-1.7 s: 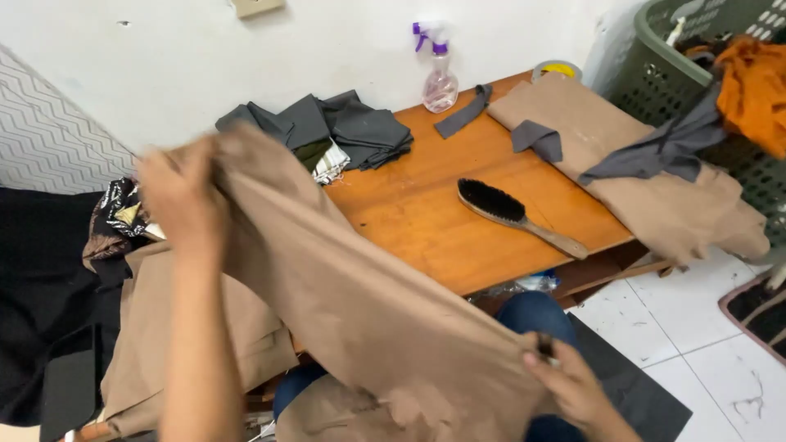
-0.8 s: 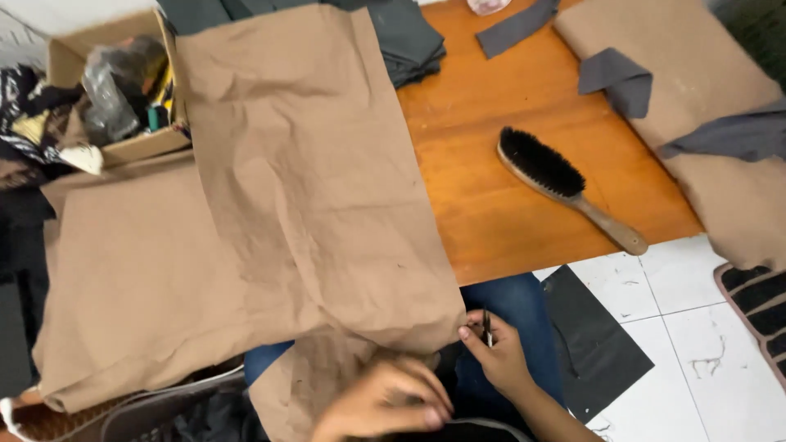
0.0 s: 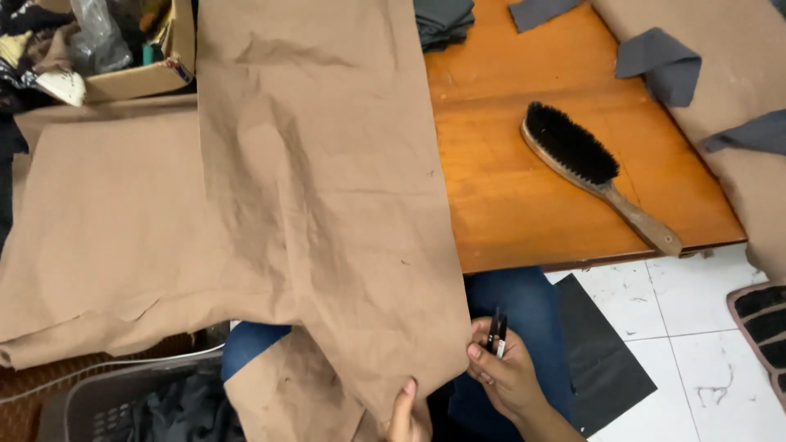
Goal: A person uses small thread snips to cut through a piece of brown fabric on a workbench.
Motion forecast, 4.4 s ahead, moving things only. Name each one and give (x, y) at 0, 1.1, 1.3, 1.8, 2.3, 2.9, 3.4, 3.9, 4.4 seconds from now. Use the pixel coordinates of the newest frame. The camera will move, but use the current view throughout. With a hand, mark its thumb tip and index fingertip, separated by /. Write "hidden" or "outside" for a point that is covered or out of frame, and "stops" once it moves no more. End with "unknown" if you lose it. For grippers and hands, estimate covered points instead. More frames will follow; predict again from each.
long brown fabric piece: (338, 227) (357, 258) (361, 255) stops
small black thread snips: (497, 334) (494, 350) stops
left hand: (420, 380)/(418, 388) (475, 328)/(464, 321) (482, 327)/(472, 321) (482, 326)/(469, 309) (486, 328)/(476, 314) (483, 327)/(471, 313) (484, 329)/(469, 313) (489, 333)/(474, 316) (489, 334)/(475, 317)
right hand: (469, 346)/(469, 337) (503, 332)/(457, 339) (495, 334)/(473, 366) (498, 331)/(480, 377) (497, 329)/(476, 370) (496, 330)/(478, 371) (493, 329)/(475, 364) (496, 329)/(480, 371) (497, 328)/(480, 371)

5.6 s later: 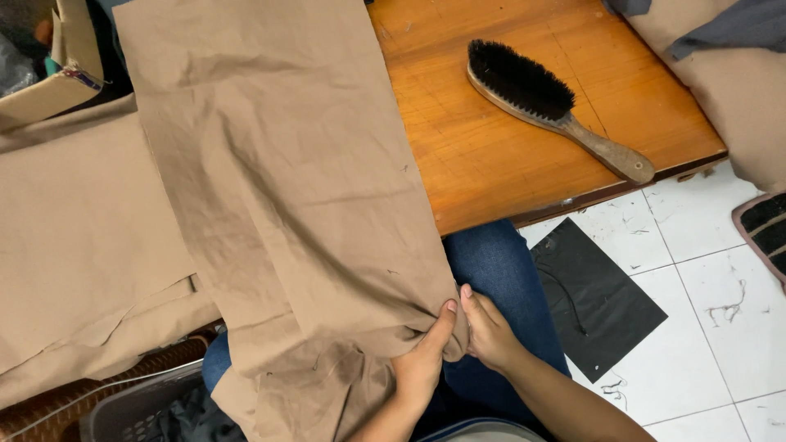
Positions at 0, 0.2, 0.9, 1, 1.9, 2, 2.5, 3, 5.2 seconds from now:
long brown fabric piece: (309, 233) (309, 234) (310, 236) (310, 235) (314, 239) (314, 240) (316, 242) (315, 244) (271, 202)
left hand: (451, 303)/(433, 285) (452, 303)/(436, 286) (454, 305)/(440, 287) (455, 304)/(442, 286) (457, 311)/(439, 289) (457, 312)/(444, 291) (460, 314)/(442, 291) (461, 314)/(448, 293) (359, 261)/(385, 258)
right hand: (463, 287)/(441, 321) (465, 285)/(425, 295) (466, 286)/(425, 290) (466, 285)/(426, 288) (467, 285)/(454, 321) (468, 283)/(435, 302) (467, 283)/(424, 290) (467, 283)/(426, 288) (429, 314)/(427, 294)

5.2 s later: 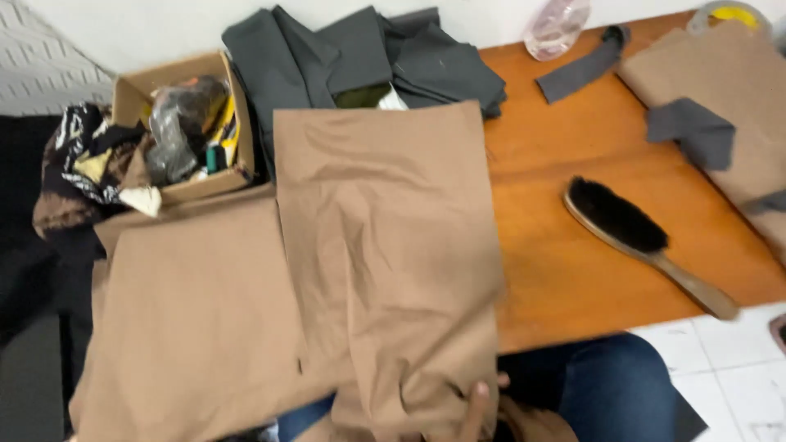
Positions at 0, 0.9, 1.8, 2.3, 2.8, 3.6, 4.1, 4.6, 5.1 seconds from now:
long brown fabric piece: (395, 307) (417, 372) (401, 353) (399, 346) (400, 339) (420, 358) (449, 365) (432, 392) (306, 263)
small black thread snips: hidden (625, 393) (565, 305) (513, 391) (540, 399) (577, 409) (609, 390) (630, 419) (542, 235)
left hand: (486, 382)/(502, 377) outside outside outside/(494, 431) outside/(492, 431) outside/(519, 441) (361, 396)/(362, 386) outside (74, 167)/(93, 145)
right hand: (500, 416)/(497, 393) (591, 384)/(602, 404) (535, 297)/(562, 297) (477, 390)/(503, 400) (491, 389)/(471, 391) (528, 410)/(575, 424) (563, 408)/(596, 408) (587, 428)/(562, 369) (489, 275)/(496, 245)

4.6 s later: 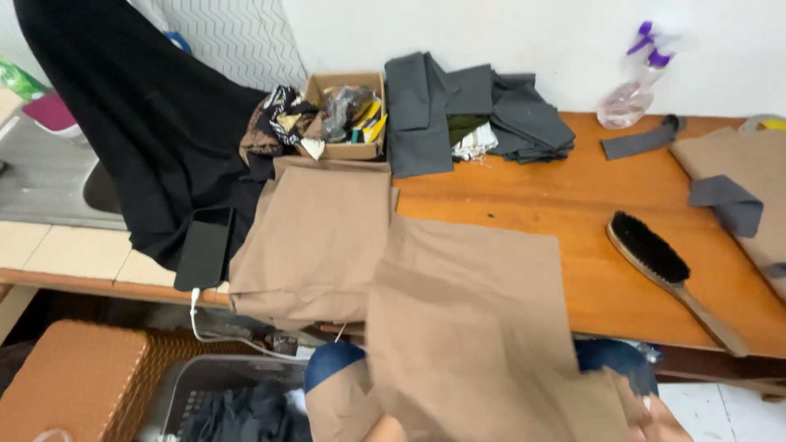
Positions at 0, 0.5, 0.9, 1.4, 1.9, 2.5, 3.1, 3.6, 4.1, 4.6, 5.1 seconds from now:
long brown fabric piece: (473, 356) (423, 209) (410, 232) (418, 235) (423, 255) (428, 257) (498, 282) (500, 273) (486, 268) (493, 238) (498, 222)
small black thread snips: (642, 390) (593, 228) (505, 213) (525, 366) (524, 392) outside outside (663, 335) (585, 245) (553, 200) (577, 195)
left hand: (329, 430)/(335, 415) (312, 116)/(325, 107) (273, 90)/(288, 98) (440, 312)/(440, 265) (432, 321)/(431, 274) (432, 321)/(433, 273) (462, 330)/(471, 295) (423, 328)/(430, 314) (546, 225)/(559, 201) (531, 204)/(529, 196) (530, 190)/(531, 182)
right hand: (604, 389)/(590, 349) (547, 252)/(556, 234) (480, 223)/(505, 223) (507, 351)/(514, 372) (498, 384)/(529, 400) (480, 410)/(477, 397) outside (634, 319)/(657, 338) (569, 255)/(585, 259) (529, 231)/(554, 206) (541, 217)/(578, 200)

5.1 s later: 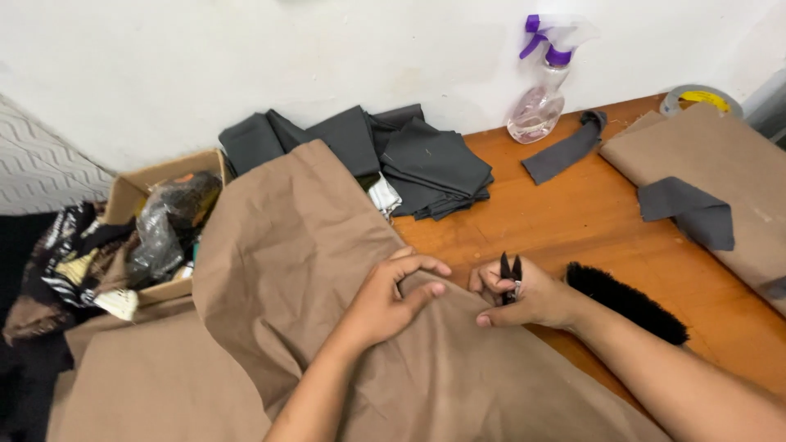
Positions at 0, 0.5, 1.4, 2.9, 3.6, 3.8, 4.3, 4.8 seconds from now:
small black thread snips: (511, 280) (512, 283) (507, 283) (469, 301) stops
left hand: (444, 291)/(443, 278) (451, 301)/(438, 287) (459, 305)/(439, 307) (450, 309)/(426, 302) stops
right hand: (471, 324)/(515, 289) (472, 317)/(514, 298) (468, 316)/(507, 299) (471, 298)/(451, 328) (471, 295)/(455, 330) (470, 295)/(453, 327) (466, 294)/(444, 323) (467, 292)/(443, 326)

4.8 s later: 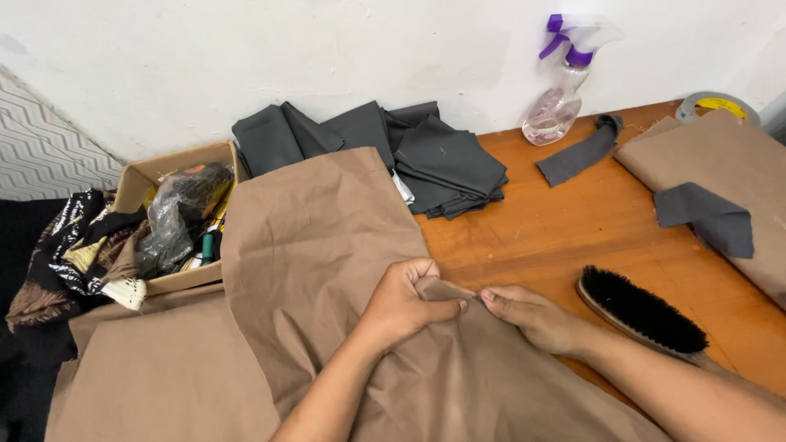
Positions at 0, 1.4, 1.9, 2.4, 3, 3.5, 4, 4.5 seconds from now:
left hand: (466, 310)/(439, 302) (462, 308)/(436, 300) (461, 308)/(436, 299) (473, 309)/(444, 300) (475, 311)/(444, 300) (478, 313)/(447, 302) (470, 313)/(441, 286) (470, 314)/(441, 287)

